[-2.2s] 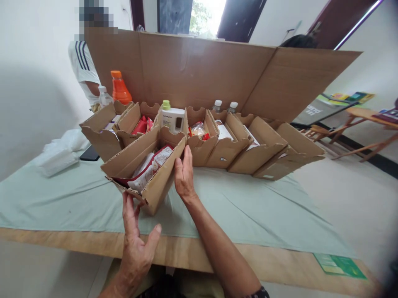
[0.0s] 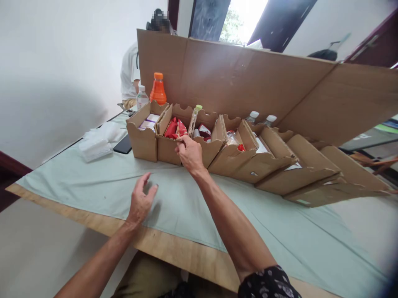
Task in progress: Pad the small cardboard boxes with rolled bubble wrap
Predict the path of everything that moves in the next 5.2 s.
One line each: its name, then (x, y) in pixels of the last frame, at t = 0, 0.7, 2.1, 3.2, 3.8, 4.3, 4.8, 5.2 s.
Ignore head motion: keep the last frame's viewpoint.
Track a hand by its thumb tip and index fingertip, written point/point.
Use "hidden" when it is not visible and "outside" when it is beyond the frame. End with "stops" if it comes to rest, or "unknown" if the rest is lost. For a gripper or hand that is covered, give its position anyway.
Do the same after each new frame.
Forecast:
cardboard box with red snack bags: (173, 136) (225, 222) (230, 176) stops
bubble wrap strip: (96, 150) (96, 150) (95, 146) (217, 229) (205, 224) (206, 230) (204, 229) (244, 278)
left hand: (155, 184)/(151, 174) (157, 217)/(162, 203) (86, 136)/(87, 142) (181, 199)/(177, 195) (196, 229)/(202, 206) (169, 224)/(179, 206) (162, 209)/(159, 207) (208, 232)/(216, 230)
right hand: (178, 143)/(172, 141) (300, 281)/(291, 228) (234, 211)/(232, 206) (261, 250)/(254, 245) (225, 230)/(220, 216) (250, 246)/(250, 224) (250, 231)/(247, 231) outside/(275, 278)

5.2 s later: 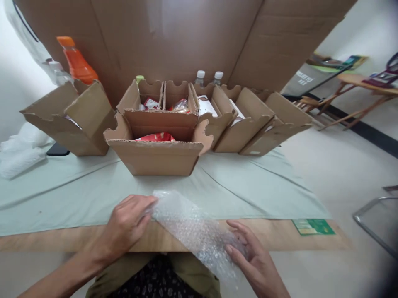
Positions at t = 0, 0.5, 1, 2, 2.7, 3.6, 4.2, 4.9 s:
bubble wrap strip: (196, 234) (230, 234) (227, 216) (226, 204) (228, 210) (219, 205) (213, 227) (194, 126)
left hand: (148, 209)/(157, 204) (214, 196)/(242, 193) (210, 229)/(219, 227) (210, 224)/(217, 221) (212, 226)/(220, 219) (208, 204)/(209, 191) (216, 234)/(207, 222) (142, 158)/(150, 155)
right hand: (228, 241)/(226, 224) (242, 264)/(244, 236) (263, 270)/(244, 236) (233, 235)/(223, 226) (232, 231)/(228, 224) (229, 222)/(226, 212) (226, 242)/(219, 221) (200, 124)/(203, 128)

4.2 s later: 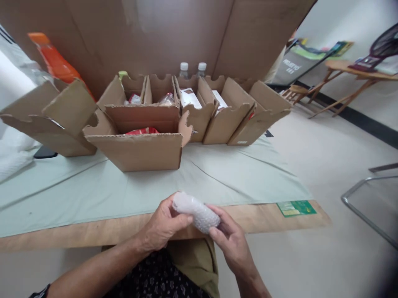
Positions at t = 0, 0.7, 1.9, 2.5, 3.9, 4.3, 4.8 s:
cardboard box with red snack bags: (141, 139) (139, 133) (159, 156) (127, 161) (70, 156) (65, 153) (87, 122)
bubble wrap strip: (197, 212) (187, 124) (187, 150) (162, 151) (91, 132) (87, 129) (97, 106)
left hand: (196, 217)/(191, 208) (124, 151)/(130, 146) (128, 193)/(118, 169) (101, 203)/(87, 186) (105, 207)/(67, 191) (101, 207)/(67, 192) (108, 167)/(94, 145)
right hand: (208, 224)/(203, 206) (179, 115)/(183, 118) (177, 176)/(184, 169) (155, 182)/(160, 169) (113, 154)/(100, 130) (103, 149)/(83, 131) (127, 151)/(123, 142)

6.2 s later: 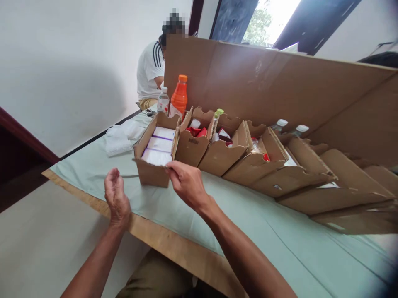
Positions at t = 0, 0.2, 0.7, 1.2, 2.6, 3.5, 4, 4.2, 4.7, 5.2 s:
cardboard box with white and purple packs: (158, 151) (172, 187) (225, 221) (251, 190) stops
bubble wrap sheet: (118, 147) (118, 147) (118, 147) (118, 147) (221, 211) (206, 229) (202, 232) (198, 230) (195, 228) (199, 229)
left hand: (120, 177)/(115, 169) (133, 194)/(117, 178) (177, 226)/(169, 206) (169, 178)/(170, 167) (233, 233)/(231, 192) (186, 211)/(185, 201) (198, 249)/(204, 226) (190, 248)/(195, 224) (201, 251)/(208, 232) (224, 284)/(231, 258)
right hand: (168, 169)/(163, 172) (215, 204)/(205, 203) (242, 275)/(240, 240) (258, 232)/(260, 219) (276, 247)/(267, 244) (289, 267)/(290, 264) (206, 244)/(208, 220) (259, 269)/(261, 245) (236, 260)/(238, 237) (281, 266)/(282, 266)

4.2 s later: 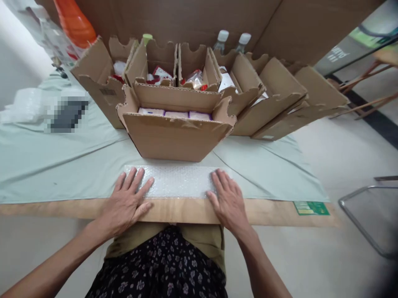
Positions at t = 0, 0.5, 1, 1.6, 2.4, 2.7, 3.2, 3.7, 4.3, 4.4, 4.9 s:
bubble wrap sheet: (174, 180) (174, 181) (175, 181) (163, 181) (165, 178) (163, 179) (167, 180) (157, 179) (171, 189) (171, 183) (166, 179)
left hand: (148, 200)/(150, 180) (158, 198)/(164, 180) (177, 213)/(183, 192) (148, 181)/(151, 165) (136, 176)/(136, 159) (133, 174)/(131, 158) (146, 190)/(147, 171) (133, 183)/(119, 158) (135, 196)/(139, 185) (134, 186)/(135, 181) (137, 172)/(139, 173)
right hand: (209, 189)/(211, 172) (189, 191)/(191, 174) (224, 180)/(227, 180) (165, 210)/(167, 175) (169, 190)/(165, 182) (169, 184)/(165, 178) (182, 186)/(178, 173) (176, 183)/(177, 181) (197, 186)/(203, 180) (195, 183)/(202, 166) (189, 180)/(186, 180)

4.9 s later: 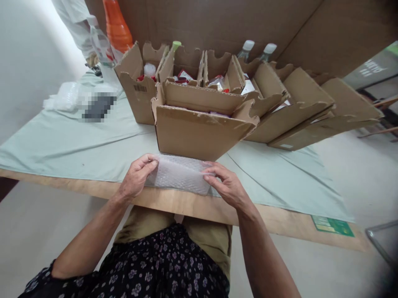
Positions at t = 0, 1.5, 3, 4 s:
cardboard box with white and purple packs: (202, 123) (202, 123) (202, 123) (241, 135)
bubble wrap sheet: (180, 174) (228, 42) (208, 106) (231, 132)
left hand: (158, 162)/(158, 163) (167, 57)/(157, 65) (177, 83)/(180, 82) (187, 158)/(164, 116)
right hand: (205, 175)/(202, 176) (278, 45)/(301, 11) (273, 99)/(259, 99) unknown

